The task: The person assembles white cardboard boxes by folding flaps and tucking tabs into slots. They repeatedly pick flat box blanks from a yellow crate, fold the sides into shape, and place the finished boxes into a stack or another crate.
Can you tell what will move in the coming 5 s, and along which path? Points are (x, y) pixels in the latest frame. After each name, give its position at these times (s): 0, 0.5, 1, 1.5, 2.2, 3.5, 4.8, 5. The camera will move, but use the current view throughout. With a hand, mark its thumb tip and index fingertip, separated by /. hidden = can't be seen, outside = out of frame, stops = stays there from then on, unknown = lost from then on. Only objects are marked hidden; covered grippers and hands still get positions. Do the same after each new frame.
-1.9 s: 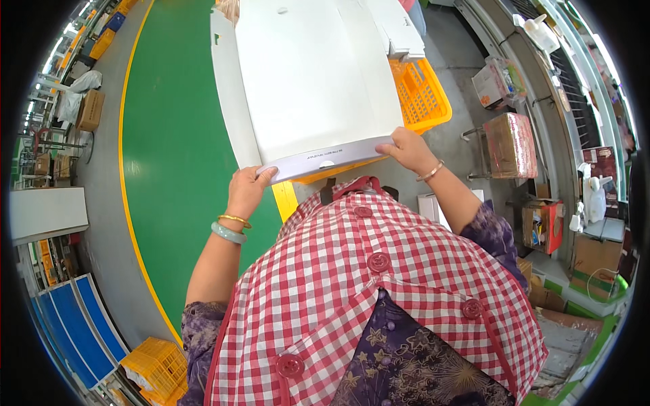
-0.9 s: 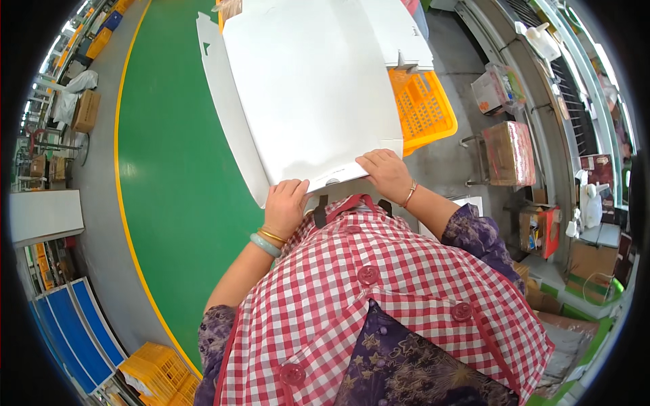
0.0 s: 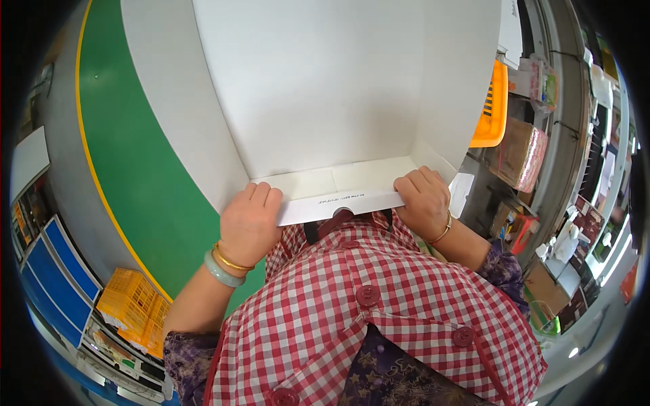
white cardboard box: (320, 86) (326, 103) (317, 112) (314, 118) (328, 94) (277, 27) (203, 276) (198, 283)
left hand: (271, 211)/(273, 203) (273, 224)/(277, 221) (258, 240)/(259, 229) (253, 257)/(258, 235) (274, 212)/(282, 194) (371, 52)/(379, 36) (99, 318)/(101, 307) (93, 305)/(96, 299)
right hand: (403, 196)/(400, 186) (417, 218)/(422, 202) (416, 217)/(418, 208) (413, 222)/(415, 213) (376, 207)/(368, 191) (287, 127)/(287, 118) outside/(253, 19) outside/(272, 33)

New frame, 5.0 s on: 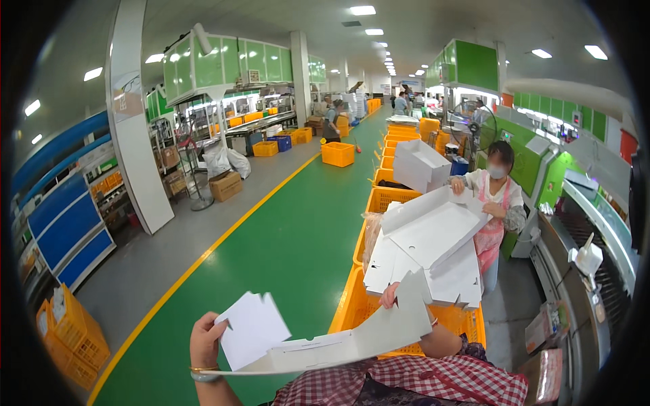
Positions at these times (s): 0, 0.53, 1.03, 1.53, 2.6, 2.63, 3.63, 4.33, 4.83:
white cardboard box: (330, 348) (329, 297) (360, 329) (367, 342) (366, 341) (366, 340) (372, 319) stops
left hand: (222, 319)/(224, 321) (232, 264)/(236, 260) (305, 317)/(302, 291) (340, 337)/(338, 325) (348, 346)/(350, 324) (346, 348)/(351, 323) (299, 343)/(323, 321) (318, 311)/(323, 293) (328, 321)/(332, 308)
right hand: (404, 290)/(390, 296) (412, 246)/(413, 249) (406, 285)/(414, 285) (411, 329)/(411, 318) (397, 338)/(402, 330) (398, 338)/(403, 330) (437, 360)/(426, 329) (425, 347)/(425, 325) (421, 343)/(421, 330)

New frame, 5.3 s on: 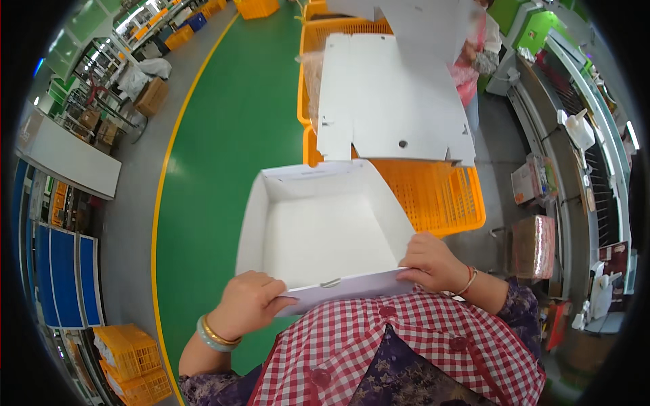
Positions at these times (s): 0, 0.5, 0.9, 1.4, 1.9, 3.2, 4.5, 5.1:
white cardboard box: (323, 235) (307, 249) (348, 174) (364, 196) (369, 211) (374, 214) (361, 187) (359, 201)
left hand: (294, 304)/(274, 299) (269, 331)/(248, 330) (306, 282)/(310, 277) (341, 270)/(342, 265) (345, 282)/(345, 279) (329, 288)/(332, 279) (358, 257)/(355, 255) (296, 231)/(292, 219)
right hand: (401, 280)/(406, 272) (390, 296)/(395, 287) (420, 262)/(417, 256) (406, 265)/(404, 258) (419, 275)/(419, 269) (426, 284)/(429, 281) (376, 253)/(386, 253) (407, 238)/(409, 235)

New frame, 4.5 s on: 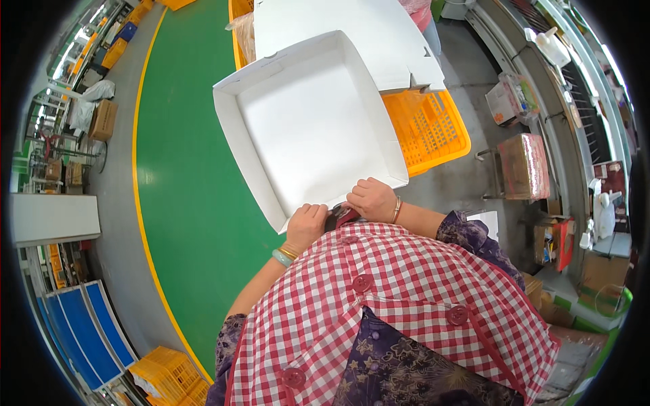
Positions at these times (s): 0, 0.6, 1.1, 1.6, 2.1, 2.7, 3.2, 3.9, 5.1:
white cardboard box: (310, 137) (313, 153) (422, 175) (447, 223) (454, 223) (455, 220) (450, 219) (443, 221) hidden
left hand: (329, 215)/(324, 214) (257, 205)/(250, 193) (347, 177)/(359, 154) (423, 181)/(431, 178) (430, 181)/(438, 178) (431, 183)/(436, 179) (427, 183)/(429, 180) (415, 189)/(413, 184) (232, 45)/(225, 45)
right hand: (346, 205)/(357, 203) (379, 180)/(381, 176) (424, 248)/(422, 247) (428, 268)/(420, 273) (436, 268)/(428, 271) (439, 262)/(432, 266) (435, 263)/(428, 266) (423, 261)/(420, 266) (389, 72)/(392, 72)

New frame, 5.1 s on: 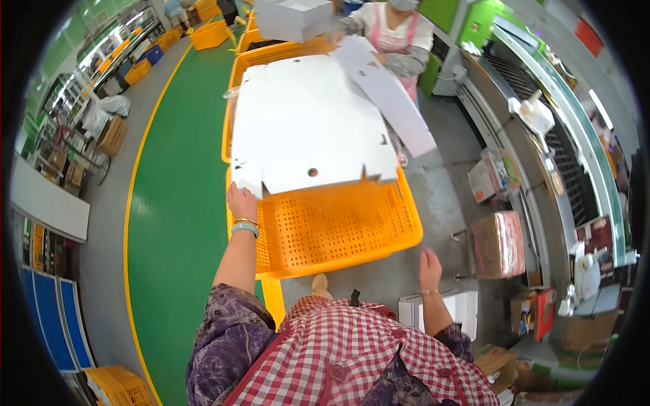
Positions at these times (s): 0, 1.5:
flat white cardboard box blank: (308, 120) (320, 95)
left hand: (246, 188)/(235, 182) (250, 176)/(253, 176)
right hand: (423, 254)/(424, 248) (420, 162)/(429, 162)

